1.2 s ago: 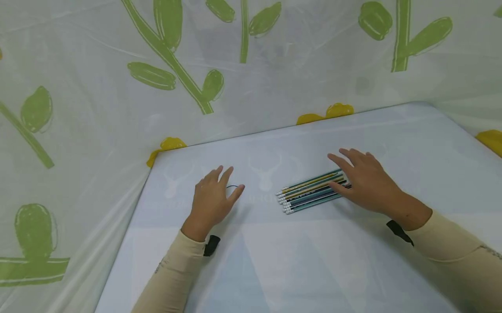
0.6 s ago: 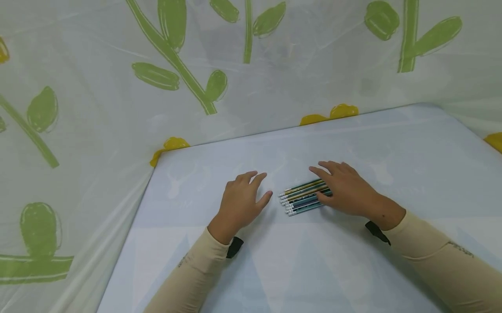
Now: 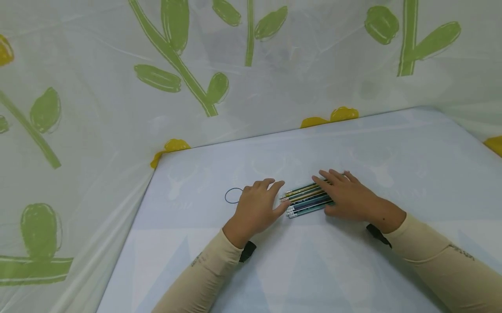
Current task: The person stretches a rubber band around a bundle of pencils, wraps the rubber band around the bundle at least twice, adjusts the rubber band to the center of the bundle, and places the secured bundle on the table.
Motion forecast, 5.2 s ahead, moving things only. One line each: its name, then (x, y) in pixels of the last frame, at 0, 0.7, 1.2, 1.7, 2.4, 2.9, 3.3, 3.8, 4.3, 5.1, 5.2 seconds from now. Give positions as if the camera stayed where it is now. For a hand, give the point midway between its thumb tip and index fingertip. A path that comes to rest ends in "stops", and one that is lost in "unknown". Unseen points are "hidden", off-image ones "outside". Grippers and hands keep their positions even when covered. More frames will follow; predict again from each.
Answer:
left hand: (285, 193) (294, 204) (292, 205) (289, 206) (289, 208) (290, 208) (291, 209) (292, 210) stops
right hand: (318, 194) (320, 196) (319, 197) (317, 198) (318, 200) (320, 199) (321, 200) (321, 201) (322, 201) (325, 204) (325, 204)

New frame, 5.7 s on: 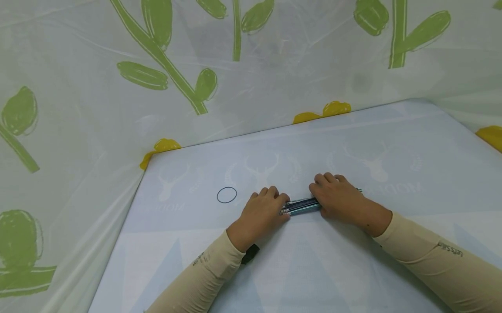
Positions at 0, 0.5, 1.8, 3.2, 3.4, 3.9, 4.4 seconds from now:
bundle of striped pencils: (317, 203) (318, 204) (319, 205) (313, 188) (307, 186) stops
left hand: (287, 210) (288, 210) (287, 211) (268, 165) (255, 160) (252, 158) (257, 161)
right hand: (319, 202) (319, 203) (319, 204) (313, 186) (309, 184) (306, 185) (305, 187)

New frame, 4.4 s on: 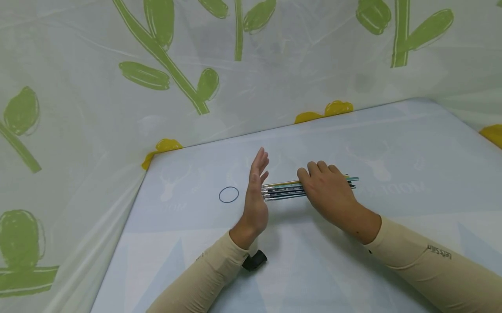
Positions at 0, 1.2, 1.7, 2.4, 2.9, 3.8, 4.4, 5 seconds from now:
blue rubber band: (228, 195) (228, 195) (228, 195) (228, 195) (228, 195) (229, 194) (229, 195) (241, 186)
left hand: (259, 161) (264, 161) (259, 161) (237, 178) (230, 183) (226, 191) (226, 190) (237, 183)

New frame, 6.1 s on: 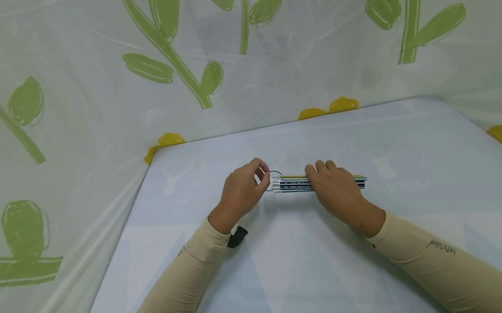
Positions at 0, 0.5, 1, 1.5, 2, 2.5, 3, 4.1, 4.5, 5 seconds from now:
bundle of striped pencils: (318, 183) (323, 180) (324, 176) (327, 173) (328, 173) (329, 173) (331, 168) (324, 168) (321, 173) (319, 179)
blue rubber band: (273, 181) (281, 178) (286, 175) (289, 171) (290, 175) (292, 176) (293, 173) (286, 172) (284, 177) (281, 182)
left hand: (266, 174) (275, 178) (281, 182) (284, 182) (288, 191) (293, 194) (291, 191) (282, 178) (276, 175) (277, 176)
right hand: (316, 182) (318, 179) (319, 177) (322, 172) (321, 172) (322, 172) (325, 168) (318, 169) (314, 175) (310, 182)

